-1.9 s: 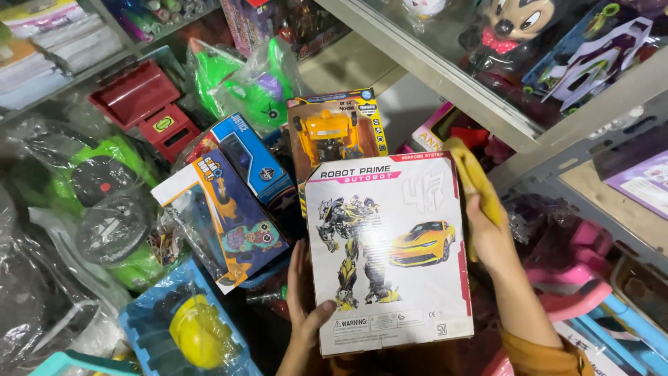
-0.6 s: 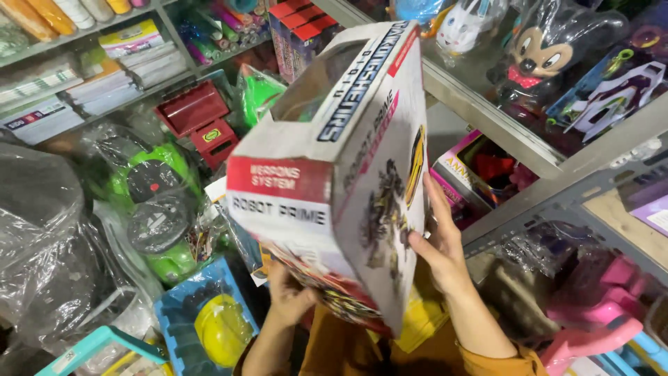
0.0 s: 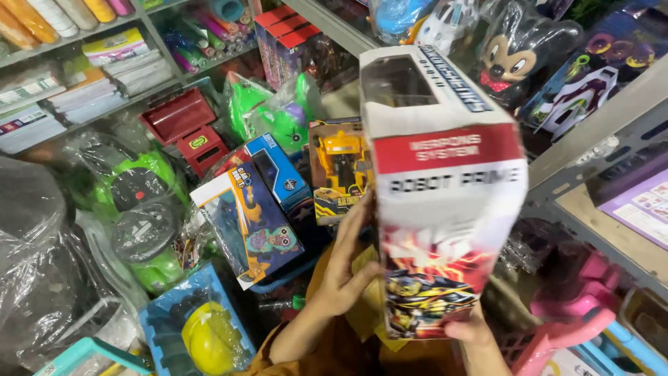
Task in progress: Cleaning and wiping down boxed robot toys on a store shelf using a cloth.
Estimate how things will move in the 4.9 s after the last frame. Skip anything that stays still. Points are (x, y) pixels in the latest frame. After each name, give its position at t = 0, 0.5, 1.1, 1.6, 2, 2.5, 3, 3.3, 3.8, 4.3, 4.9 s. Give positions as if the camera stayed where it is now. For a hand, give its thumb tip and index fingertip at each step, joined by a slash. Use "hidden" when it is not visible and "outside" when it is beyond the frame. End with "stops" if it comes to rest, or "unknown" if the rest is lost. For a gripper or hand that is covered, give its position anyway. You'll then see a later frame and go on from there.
white and red Robot Prime toy box: (438, 188) (451, 204) (500, 189) (536, 205) (449, 145) (417, 132) (389, 107) (375, 102) (360, 91) (381, 101) (382, 94)
yellow Blue Engine Warrior robot box: (340, 169) (340, 169) (340, 169) (349, 168) (354, 174) (322, 121) (304, 105) (309, 107) (322, 102) (316, 98) (319, 107)
left hand: (376, 266)/(353, 207) (377, 234)/(340, 166) (332, 158)/(310, 132) (322, 125)/(310, 132) (324, 134)/(304, 134) (271, 122)/(256, 110) (243, 130)/(227, 124) (230, 127)/(221, 116) (256, 107)/(250, 96) (259, 108)/(249, 98) (270, 109)/(257, 97)
right hand: (445, 333)/(434, 261) (509, 303)/(481, 275) (509, 304)/(535, 282) (547, 325)/(596, 312) (468, 259)/(531, 227) (435, 227)/(486, 201) (413, 190)/(451, 162) (403, 169)/(430, 141) (380, 140)/(401, 113) (404, 139)/(438, 121) (413, 125)/(436, 110)

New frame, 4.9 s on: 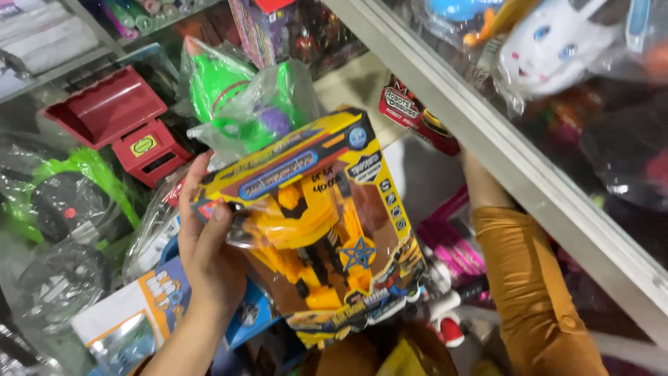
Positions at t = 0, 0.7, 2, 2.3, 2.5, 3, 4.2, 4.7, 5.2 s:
white and red Robot Prime toy box: (417, 113) (411, 78) hidden hidden hidden (577, 319) stops
yellow Blue Engine Warrior robot box: (318, 230) hidden hidden hidden (334, 234) (366, 260) outside outside outside
yellow plaid cloth: (405, 358) (405, 358) (405, 358) (405, 358) (405, 358) (405, 358) (432, 364) (550, 357) (531, 348)
right hand: (452, 148)/(487, 126) (434, 146)/(452, 128) (440, 119)/(436, 112) (441, 100)/(432, 95) (448, 99)/(434, 94) (473, 238)/(431, 218) outside outside outside

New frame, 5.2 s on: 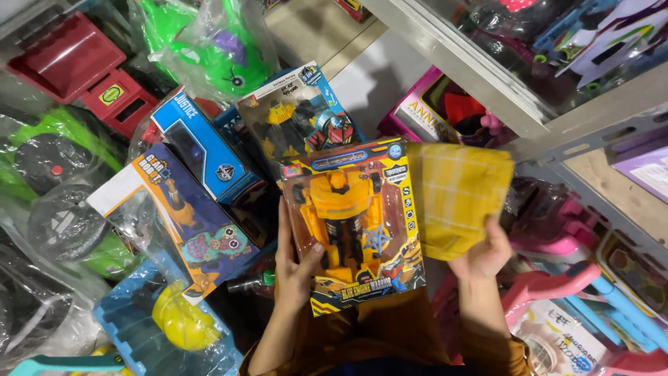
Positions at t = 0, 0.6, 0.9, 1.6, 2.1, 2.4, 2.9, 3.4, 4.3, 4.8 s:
yellow Blue Engine Warrior robot box: (353, 225) (341, 205) (333, 201) (336, 208) (332, 225) (336, 235) (329, 229) (340, 240) (348, 261) (343, 217)
yellow plaid cloth: (459, 201) (371, 244) (364, 229) (356, 216) (379, 210) (385, 197) (377, 210) (395, 177) (342, 206) (378, 263)
left hand: (322, 245)/(284, 198) (321, 246)/(286, 202) (317, 251)/(286, 205) (317, 273)/(284, 205) (316, 277)/(287, 209) (322, 279)/(289, 213) (321, 275)/(288, 212) (316, 276)/(291, 213) (313, 281)/(291, 218) (305, 274)/(285, 205)
right hand: (493, 219)/(475, 188) (375, 281)/(349, 256) (359, 271)/(329, 239) (346, 255)/(326, 223) (366, 275)/(339, 224) (368, 248)/(359, 187) (370, 243)/(340, 216) (370, 223)/(339, 194) (341, 245)/(299, 220) (376, 290)/(353, 259)

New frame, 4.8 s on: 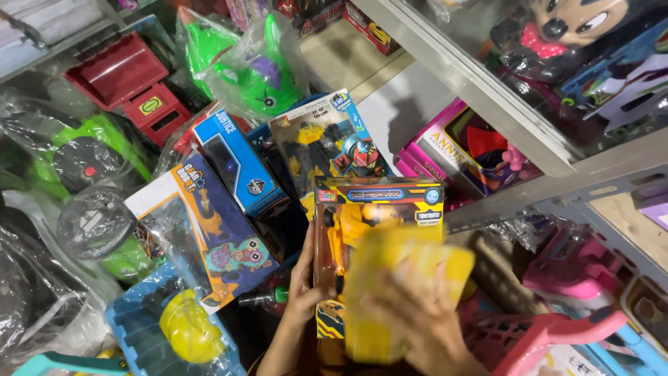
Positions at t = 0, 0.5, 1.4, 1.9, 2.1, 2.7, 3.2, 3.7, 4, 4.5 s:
yellow Blue Engine Warrior robot box: (371, 240) (369, 256) (370, 257) (378, 276) (378, 284) (369, 264) (381, 267) (363, 264) (366, 259) (370, 279)
yellow plaid cloth: (405, 290) (425, 283) (427, 195) (366, 238) (359, 221) (430, 277) (451, 290) (431, 271) (391, 264) (455, 254)
left hand: (330, 295)/(315, 224) (326, 299)/(312, 224) (327, 296)/(313, 227) (326, 292)/(329, 242) (329, 299)/(326, 240) (326, 310)/(315, 241) (335, 316)/(315, 242) (349, 340)/(304, 247) (350, 338)/(316, 248) (360, 342)/(323, 287)
right hand: (401, 318)/(382, 285) (427, 318)/(408, 285) (411, 258)/(390, 213) (374, 266)/(340, 227) (352, 258)/(324, 222) (410, 321)/(392, 293) (428, 317)/(446, 287) (423, 290)/(425, 259) (399, 283)/(369, 252) (432, 289)/(419, 244)

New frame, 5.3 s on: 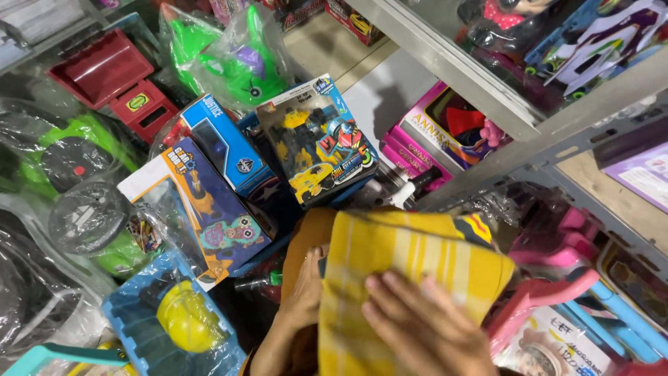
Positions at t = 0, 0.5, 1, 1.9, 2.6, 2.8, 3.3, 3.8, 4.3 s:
yellow Blue Engine Warrior robot box: (472, 230) (325, 270) (323, 299) (353, 309) (448, 289) (477, 283) (409, 296) (395, 293) (384, 300)
yellow plaid cloth: (407, 287) (421, 275) (426, 295) (452, 300) (409, 287) (365, 321) (531, 253) (506, 275) (491, 286)
left hand: (340, 303)/(314, 251) (341, 312)/(329, 251) (342, 309)/(348, 271) (341, 315)/(349, 278) (341, 304)/(343, 270) (338, 308)/(341, 267) (344, 309)/(348, 267) stops
right hand: (413, 314)/(408, 272) (386, 345)/(371, 281) (421, 332)/(407, 286) (461, 351)/(439, 305) (377, 357)/(362, 293) (372, 371)/(340, 324) (549, 300)/(534, 237) (501, 325)/(487, 285) (474, 358)/(482, 279)

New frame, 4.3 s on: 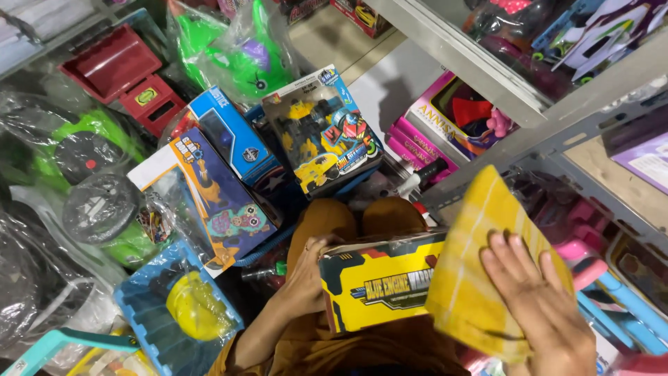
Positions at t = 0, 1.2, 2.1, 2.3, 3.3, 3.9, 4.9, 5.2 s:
yellow Blue Engine Warrior robot box: (386, 284) (345, 291) (477, 268) (340, 290) (349, 288) (489, 281) (373, 243) (362, 241)
yellow plaid cloth: (493, 266) (431, 282) (367, 294) (434, 275) (443, 278) (386, 283) (434, 219) (411, 202)
left hand: (345, 296)/(350, 253) (337, 297)/(344, 258) (338, 289)/(340, 257) (335, 297)/(341, 268) (337, 298)/(344, 260) (341, 292)/(344, 251) (363, 303)/(326, 216) (347, 294)/(312, 217)
right hand: (473, 337)/(483, 260) (423, 331)/(420, 269) (364, 344)/(340, 299) (418, 322)/(396, 281) (445, 340)/(429, 267) (386, 336)/(354, 278) (418, 254)/(424, 214) (415, 238)/(412, 191)

